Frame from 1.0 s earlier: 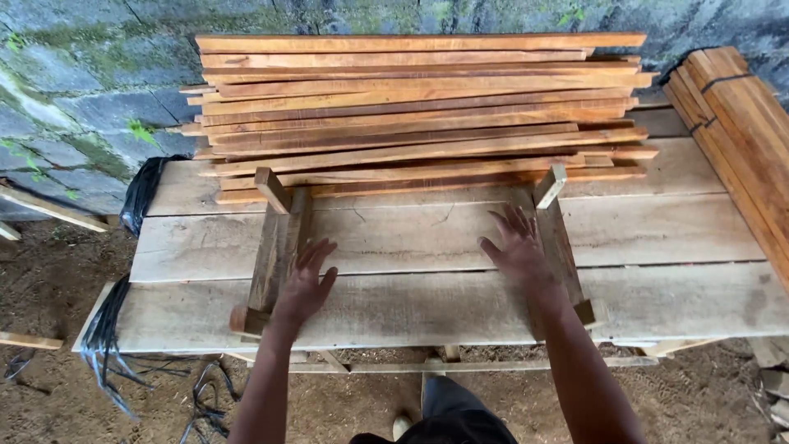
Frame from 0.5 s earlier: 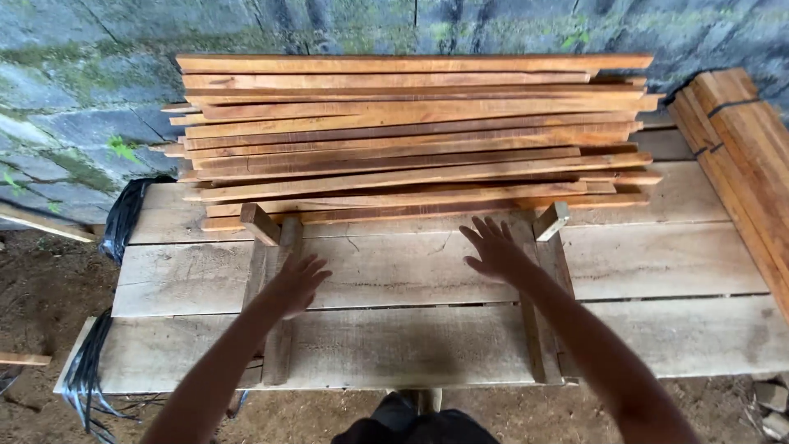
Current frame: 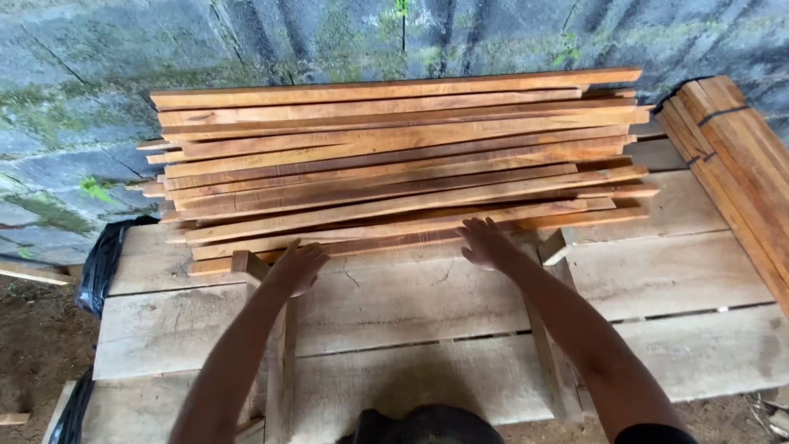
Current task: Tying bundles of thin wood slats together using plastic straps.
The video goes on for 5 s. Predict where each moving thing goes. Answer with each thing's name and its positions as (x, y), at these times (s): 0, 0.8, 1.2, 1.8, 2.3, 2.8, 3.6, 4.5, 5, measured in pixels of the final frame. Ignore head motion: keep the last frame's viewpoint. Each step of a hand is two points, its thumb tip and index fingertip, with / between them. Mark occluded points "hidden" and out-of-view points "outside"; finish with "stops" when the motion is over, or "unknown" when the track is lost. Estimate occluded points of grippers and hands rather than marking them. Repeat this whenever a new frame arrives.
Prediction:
long thin wood slat: (417, 201) (420, 218) (415, 217) (408, 265) (416, 290) (415, 288) (419, 300) (419, 315) (415, 323)
left hand: (314, 273)/(325, 258) (322, 244)/(313, 225) (313, 236)/(303, 212) (315, 292)/(275, 270) (329, 307)/(318, 292) (329, 294)/(319, 286) (330, 313)/(326, 296) (324, 337)/(319, 331) (327, 349)/(315, 350)
right hand: (462, 250)/(457, 231) (469, 216)/(466, 192) (475, 215)/(480, 199) (492, 260)/(512, 245) (470, 297)/(477, 278) (467, 284)/(470, 277) (476, 306)/(477, 283) (479, 323)/(474, 306) (473, 330)/(474, 324)

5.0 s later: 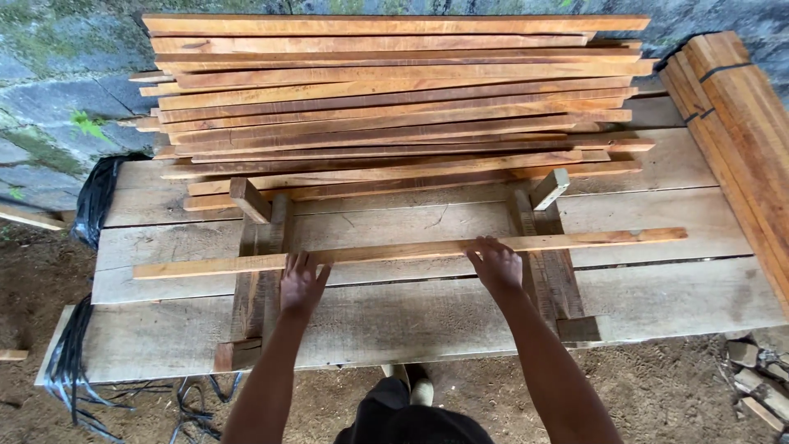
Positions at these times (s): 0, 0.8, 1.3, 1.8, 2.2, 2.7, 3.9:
long thin wood slat: (413, 250) (414, 259) (418, 260) (422, 272) (420, 279) (421, 283) (417, 307)
left hand: (329, 268)/(317, 267) (326, 272)/(324, 269) (324, 273)/(323, 267) (326, 286)/(328, 269) (329, 292)/(322, 282) (329, 293)/(327, 286) (332, 322)/(326, 315)
right hand: (468, 254)/(470, 248) (468, 260)/(479, 253) (477, 259)/(476, 253) (478, 268)/(477, 250) (479, 283)/(484, 268) (480, 285)/(479, 276) (477, 306)/(484, 302)

